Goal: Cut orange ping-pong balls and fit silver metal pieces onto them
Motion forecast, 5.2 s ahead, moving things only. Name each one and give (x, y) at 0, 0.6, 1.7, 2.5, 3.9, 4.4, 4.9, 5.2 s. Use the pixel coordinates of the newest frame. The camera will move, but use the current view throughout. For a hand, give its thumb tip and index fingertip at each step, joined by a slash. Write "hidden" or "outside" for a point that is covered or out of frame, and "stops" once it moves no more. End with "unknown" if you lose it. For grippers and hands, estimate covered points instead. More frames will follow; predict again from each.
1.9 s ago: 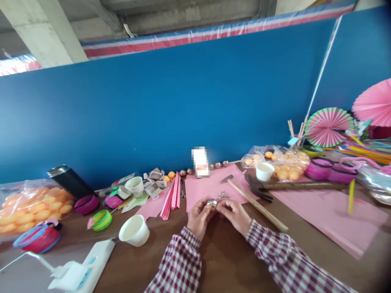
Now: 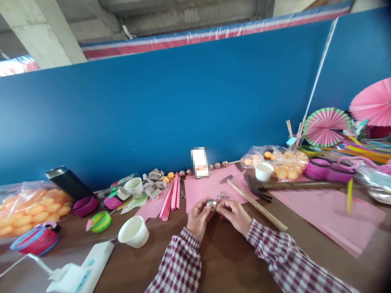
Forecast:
orange ping-pong ball with silver studs: (212, 204) (213, 205) (212, 205) (212, 204) (190, 199) stops
small hammer with light wooden handle: (252, 201) (252, 201) (252, 201) (252, 201) (230, 206) stops
left hand: (210, 205)/(211, 197) (211, 206)/(212, 198) (211, 205)/(212, 198) (209, 204)/(209, 197) (194, 199)/(190, 194) stops
right hand: (217, 207)/(219, 212) (218, 207)/(220, 212) (218, 206)/(219, 206) (219, 206)/(217, 197) (227, 208)/(220, 194) (228, 208)/(220, 194) (228, 207)/(222, 192) (229, 206)/(223, 191)

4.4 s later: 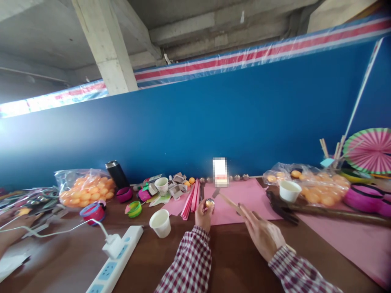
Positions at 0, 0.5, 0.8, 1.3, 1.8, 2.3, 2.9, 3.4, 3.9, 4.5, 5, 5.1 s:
orange ping-pong ball with silver studs: (209, 203) (210, 201) (211, 202) (210, 201) (211, 202) (211, 200) (212, 203) (211, 202) (213, 203) (224, 208) (229, 212) (229, 211)
small hammer with light wooden handle: (249, 216) (251, 216) (251, 215) (250, 216) (249, 218) (251, 216) (250, 218) (250, 215) (257, 217) (272, 214) stops
left hand: (213, 204)/(208, 197) (212, 202)/(209, 196) (212, 202)/(210, 197) (210, 201)/(210, 199) (209, 202)/(210, 200) (208, 202)/(210, 200) (210, 203)/(211, 201) (210, 202)/(211, 201) (211, 203)/(213, 202) (222, 208)/(222, 206) (227, 210)/(225, 202) (228, 210)/(226, 202)
right hand: (248, 218)/(241, 203) (248, 217)/(242, 202) (248, 217)/(243, 201) (248, 217)/(243, 202) (248, 217)/(242, 203) (249, 216)/(244, 202) (248, 217)/(242, 203) (248, 216)/(243, 202) (252, 213)/(246, 199) (272, 212)/(263, 205) (260, 209)/(256, 207) (256, 211)/(253, 210)

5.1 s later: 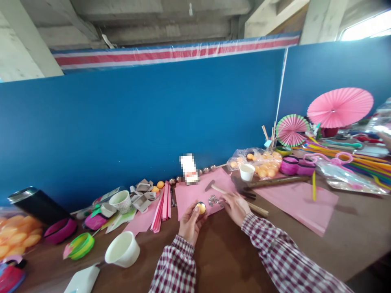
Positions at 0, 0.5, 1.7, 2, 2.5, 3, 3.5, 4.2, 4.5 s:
left hand: (199, 208)/(197, 200) (205, 213)/(201, 201) (206, 213)/(202, 203) (206, 213)/(202, 203) (208, 214)/(203, 204) (208, 215)/(203, 204) (209, 215)/(204, 204) stops
right hand: (224, 199)/(222, 199) (221, 202)/(223, 205) (215, 205)/(212, 203) (214, 205)/(212, 206) (210, 211)/(210, 212) (210, 211)/(209, 214) (210, 212)/(209, 215) (210, 213)/(211, 216) (211, 214)/(212, 212)

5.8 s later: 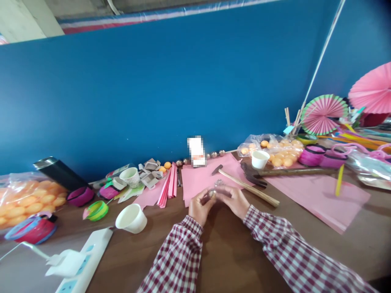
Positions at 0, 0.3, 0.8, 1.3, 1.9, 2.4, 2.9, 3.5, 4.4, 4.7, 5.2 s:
orange ping-pong ball with silver studs: (212, 195) (212, 193) (211, 194) (212, 193) (214, 194) (213, 193) (213, 193) (209, 192) (208, 191) (206, 190) (196, 188)
left hand: (216, 199)/(212, 186) (214, 197)/(211, 186) (211, 194)/(210, 187) (212, 195)/(210, 188) (213, 195)/(212, 189) (215, 196)/(213, 187) (214, 195)/(213, 188) (208, 193)/(207, 186) (209, 190)/(206, 186) (208, 191)/(202, 184) (200, 191)/(194, 183)
right hand: (216, 194)/(213, 188) (216, 193)/(212, 187) (214, 197)/(211, 187) (215, 196)/(211, 185) (215, 199)/(211, 187) (217, 198)/(212, 187) (216, 198)/(212, 186) (220, 196)/(217, 181) (248, 183)/(240, 180) (247, 181)/(241, 177) (236, 186)/(232, 180)

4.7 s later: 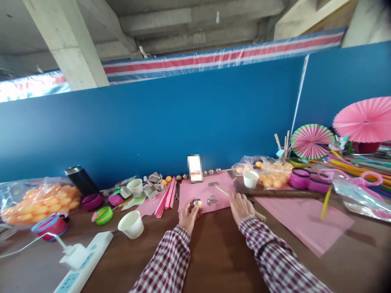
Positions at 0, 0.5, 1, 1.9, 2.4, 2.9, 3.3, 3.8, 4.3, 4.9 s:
orange ping-pong ball with silver studs: (197, 203) (189, 201) (185, 202) stops
small hammer with light wooden handle: (237, 200) (225, 200) (220, 206) stops
left hand: (198, 204)/(195, 198) (192, 203)/(188, 196) (191, 204)/(186, 196) (192, 205)/(188, 197) (191, 204)/(186, 196) (190, 202)/(187, 195) stops
right hand: (235, 198)/(231, 195) (223, 201)/(221, 196) (218, 206)/(214, 196) stops

